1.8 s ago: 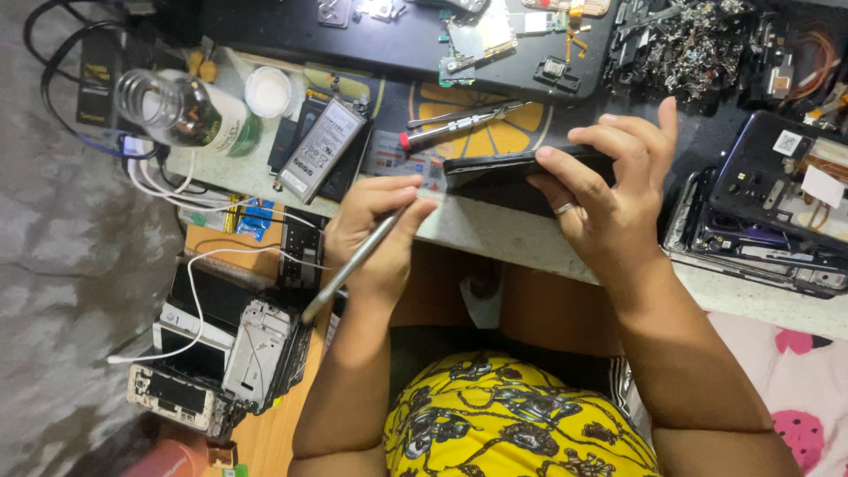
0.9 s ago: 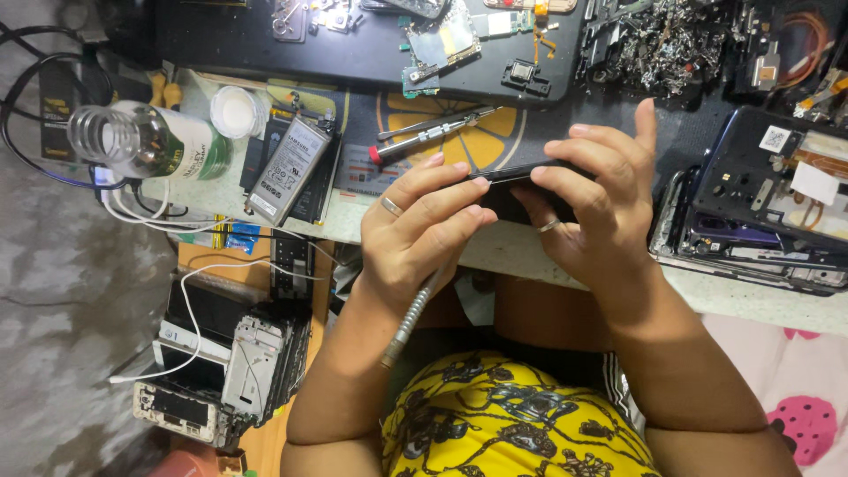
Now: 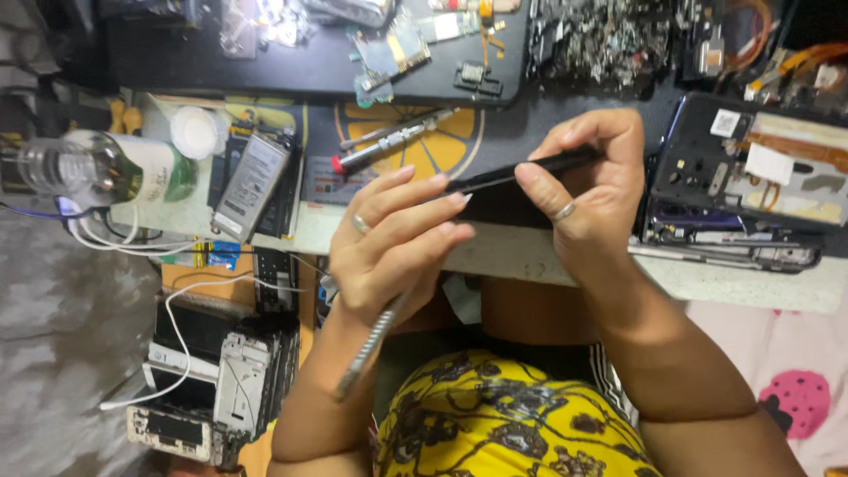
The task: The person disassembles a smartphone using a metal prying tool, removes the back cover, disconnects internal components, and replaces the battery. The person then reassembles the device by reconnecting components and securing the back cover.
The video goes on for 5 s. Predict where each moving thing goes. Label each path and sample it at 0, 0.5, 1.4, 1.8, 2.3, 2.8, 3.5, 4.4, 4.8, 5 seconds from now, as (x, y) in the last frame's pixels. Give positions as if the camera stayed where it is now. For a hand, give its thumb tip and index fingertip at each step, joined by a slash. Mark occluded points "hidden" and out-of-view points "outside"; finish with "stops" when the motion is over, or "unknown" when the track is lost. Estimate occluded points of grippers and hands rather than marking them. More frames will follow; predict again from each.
black smartphone: (497, 183) (489, 189) (476, 179) (475, 181) (474, 181) (473, 187) stops
metal prying tool with ribbed handle: (391, 315) (461, 295) (449, 280) (448, 283) (461, 284) (500, 292) (481, 256) (519, 287) (517, 285) (506, 277)
left hand: (475, 225)/(455, 224) (505, 215)/(510, 205) (500, 192)/(504, 196) (525, 198)/(510, 196) (525, 193)/(519, 194) (542, 200)/(535, 199) (544, 177)/(536, 177) (554, 202)/(559, 192) (562, 187)/(557, 187) (556, 181)/(551, 181)
right hand: (524, 172)/(578, 150) (517, 173)/(570, 151) (553, 146)/(546, 139) (553, 148)/(537, 149) (551, 148)/(534, 151) (565, 143)/(538, 160) (562, 137)/(540, 159) (586, 134)/(536, 157) (584, 137)/(535, 160) (590, 128)/(541, 159)

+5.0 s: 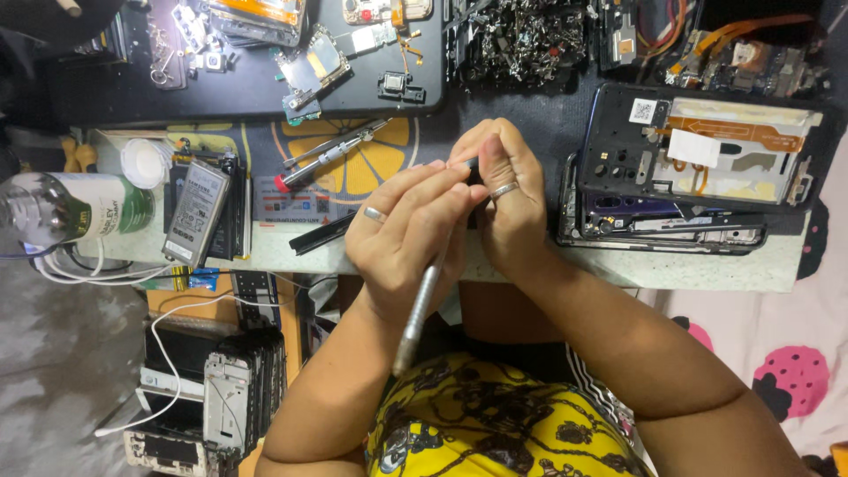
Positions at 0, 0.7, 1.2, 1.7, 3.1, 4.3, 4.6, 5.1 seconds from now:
black smartphone: (395, 201) (395, 212) (327, 177) (329, 155) (370, 153) (371, 154) (377, 147) (362, 164)
metal prying tool with ribbed handle: (428, 285) (298, 303) (307, 302) (254, 287) (339, 297) (351, 313) (357, 311) (261, 286)
left hand: (470, 185)/(459, 187) (362, 222)/(308, 240) (294, 197)/(263, 216) (284, 171)/(242, 194) (324, 186)/(304, 205) (346, 180)/(284, 176) (344, 188)/(295, 171) (311, 181)/(265, 171)
right hand: (499, 129)/(465, 163) (413, 177)/(400, 138) (328, 167)/(313, 104) (315, 182)/(316, 110) (381, 150)/(402, 101) (374, 154)/(408, 98) (383, 152)/(415, 96) (358, 191)/(392, 112)

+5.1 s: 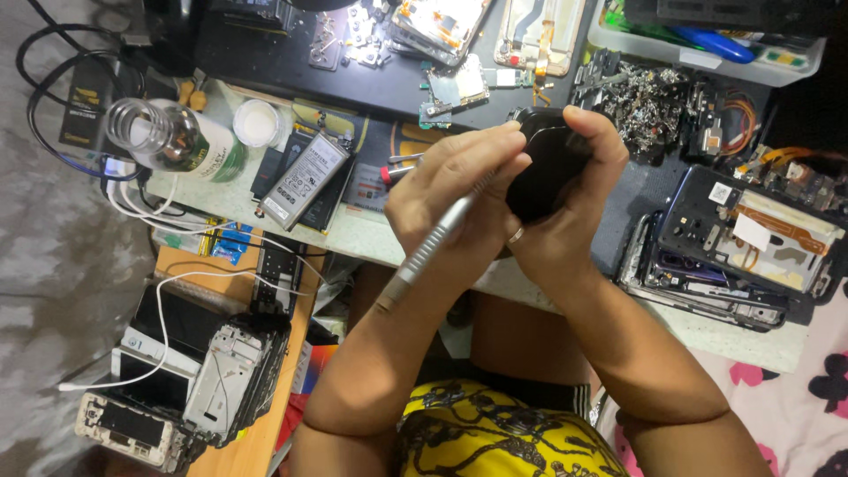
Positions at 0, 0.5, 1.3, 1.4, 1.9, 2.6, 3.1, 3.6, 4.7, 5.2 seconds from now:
black smartphone: (547, 162) (558, 160) (552, 164) (550, 171) (579, 171) (531, 198) (529, 203) (551, 175) (595, 139) (625, 147)
metal prying tool with ribbed handle: (440, 233) (468, 260) (438, 248) (413, 240) (461, 322) (426, 352) (422, 330) (386, 192) (443, 196) (466, 269)
left hand: (522, 160)/(511, 139) (534, 164)/(533, 142) (522, 156)/(511, 140) (514, 160)/(501, 146) (545, 222)/(537, 206) (507, 241)/(510, 233) (506, 233)/(522, 217) (474, 171)/(485, 163) (504, 207)/(501, 191) (498, 203)/(503, 182)
right hand: (491, 188)/(571, 133) (503, 173)/(582, 132) (494, 176)/(579, 134) (487, 186)/(581, 139) (500, 203)/(608, 157) (478, 247)/(561, 178) (458, 250)/(533, 196) (559, 159)/(629, 76) (617, 135)/(690, 73) (669, 135)/(746, 84)

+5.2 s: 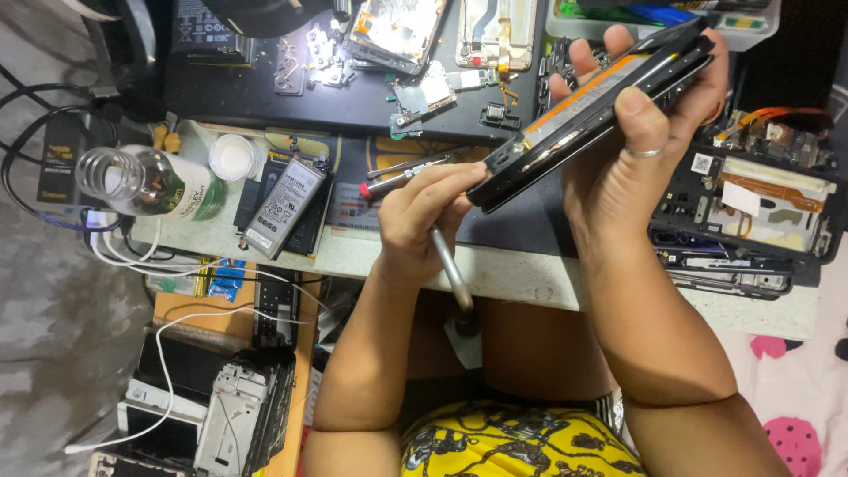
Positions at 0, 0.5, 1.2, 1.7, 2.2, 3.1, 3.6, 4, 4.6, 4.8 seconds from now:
black smartphone: (591, 117) (593, 128) (621, 120) (610, 126) (617, 121) (653, 101) (620, 100) (622, 99) (628, 103) (629, 104)
metal prying tool with ribbed handle: (448, 262) (480, 316) (525, 309) (522, 307) (514, 313) (452, 214) (438, 206) stops
left hand: (472, 191)/(474, 169) (496, 226)/(487, 203) (551, 244)/(515, 208) (549, 250)/(502, 205) (542, 244)/(502, 209) (459, 223)/(427, 206) (337, 177)/(337, 160) (362, 171)/(373, 160) (391, 166)/(402, 155) (418, 163)/(425, 157)
right hand: (633, 98)/(705, 37) (669, 121)/(670, 27) (701, 98)/(666, 29) (692, 94)/(623, 45) (704, 96)/(623, 42) (731, 94)/(640, 47) (719, 97)/(633, 53) (719, 92)/(630, 53) (714, 91)/(629, 44) (712, 94)/(630, 44)

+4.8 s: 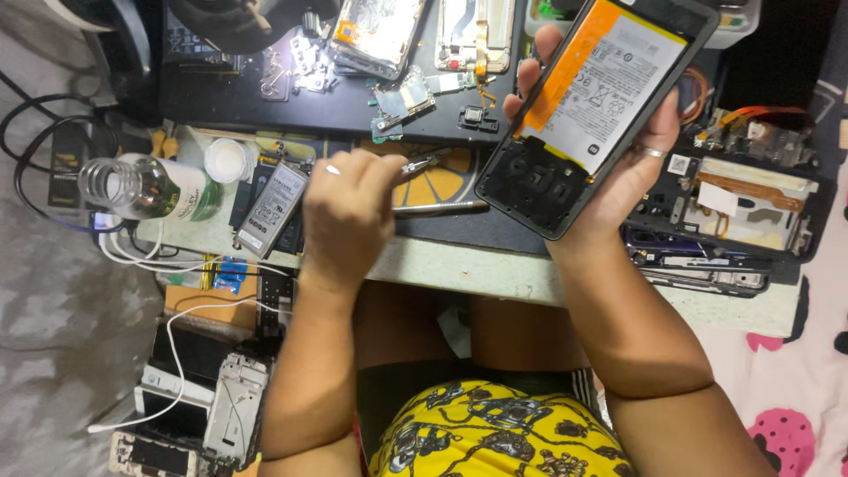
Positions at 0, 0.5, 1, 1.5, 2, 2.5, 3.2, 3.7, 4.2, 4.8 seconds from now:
black smartphone: (596, 109) (589, 112) (642, 108) (618, 101) (572, 119) (556, 119) (526, 126) (524, 117) (523, 125) (510, 129)
red-capped precision screwdriver: (413, 167) (413, 167) (396, 174) (412, 179) (447, 196) (457, 209) (456, 208) (456, 201) (456, 194) (444, 199)
left hand: (394, 171)/(399, 165) (408, 203)/(396, 209) (375, 186)/(363, 181) (397, 181)/(392, 175) (430, 238)/(440, 208) (458, 244)/(464, 211) (453, 240)/(455, 212) (449, 241)/(452, 229) (452, 209)/(460, 193) (422, 215)/(453, 198)
right hand: (675, 97)/(595, 50) (672, 95)/(590, 51) (736, 108)/(658, 44) (705, 111)/(625, 58) (648, 106)/(557, 65) (633, 97)/(532, 65) (594, 105)/(502, 80) (584, 98)/(497, 76) (586, 94)/(496, 69) (575, 91)/(486, 70)

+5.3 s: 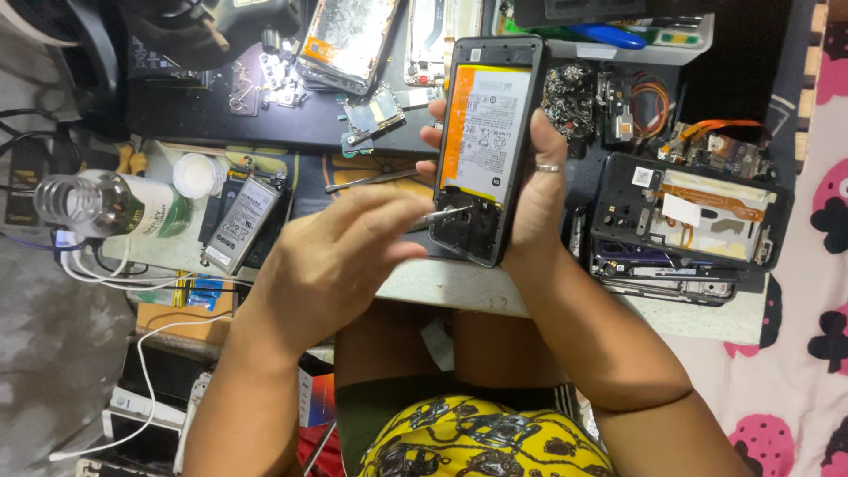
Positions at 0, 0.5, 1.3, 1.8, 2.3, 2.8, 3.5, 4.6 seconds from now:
black smartphone: (486, 148) (481, 148) (484, 155) (482, 153) (494, 147) (469, 161) (475, 158) (504, 133)
red-capped precision screwdriver: (424, 219) (404, 223) (399, 230) (396, 226) (327, 189) (338, 191) (352, 188) (373, 211)
left hand: (403, 237)/(415, 212) (407, 235)/(407, 209) (412, 240)/(396, 205) (395, 219)/(376, 203) (316, 192)/(294, 191) (337, 198)/(317, 194) (353, 196)/(332, 193) (375, 215)/(361, 209)
right hand: (542, 112)/(456, 88) (541, 113)/(455, 90) (544, 113)/(459, 94) (538, 109)/(455, 91) (539, 110)/(449, 89) (522, 120)/(435, 103) (531, 113)/(440, 98) (565, 101)/(476, 79)

